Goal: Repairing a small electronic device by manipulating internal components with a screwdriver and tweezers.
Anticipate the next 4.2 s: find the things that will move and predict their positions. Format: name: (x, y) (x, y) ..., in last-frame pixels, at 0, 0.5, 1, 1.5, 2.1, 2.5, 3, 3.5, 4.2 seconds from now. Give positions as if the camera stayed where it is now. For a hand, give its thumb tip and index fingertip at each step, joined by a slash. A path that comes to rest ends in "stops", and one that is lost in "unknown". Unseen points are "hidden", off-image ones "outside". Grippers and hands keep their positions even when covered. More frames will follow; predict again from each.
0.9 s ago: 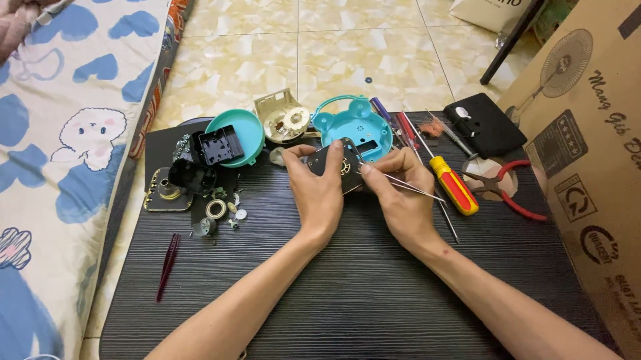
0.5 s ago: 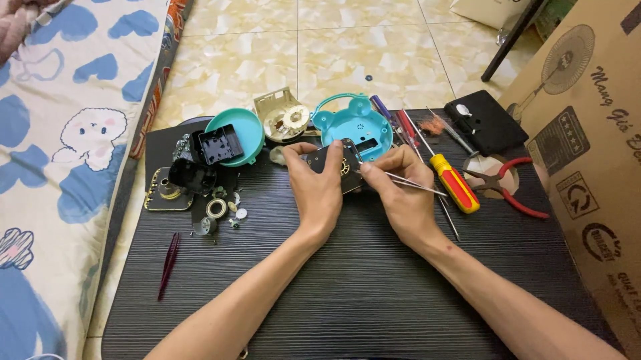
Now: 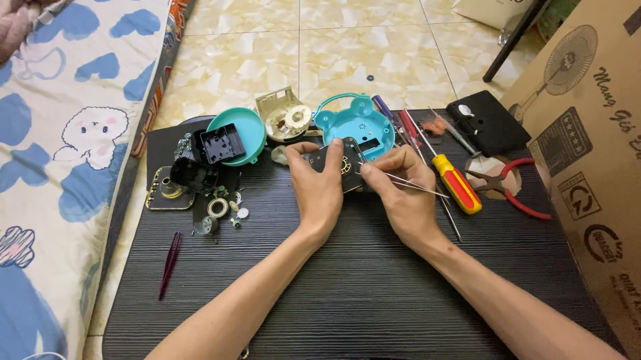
left hand: (340, 140)/(318, 148) (340, 142)/(319, 150) (339, 142)/(318, 151) (337, 142)/(316, 151) (339, 143)/(317, 151) (333, 142)/(314, 149) (336, 141)/(316, 150) (343, 139)/(332, 143) (346, 139)/(342, 128)

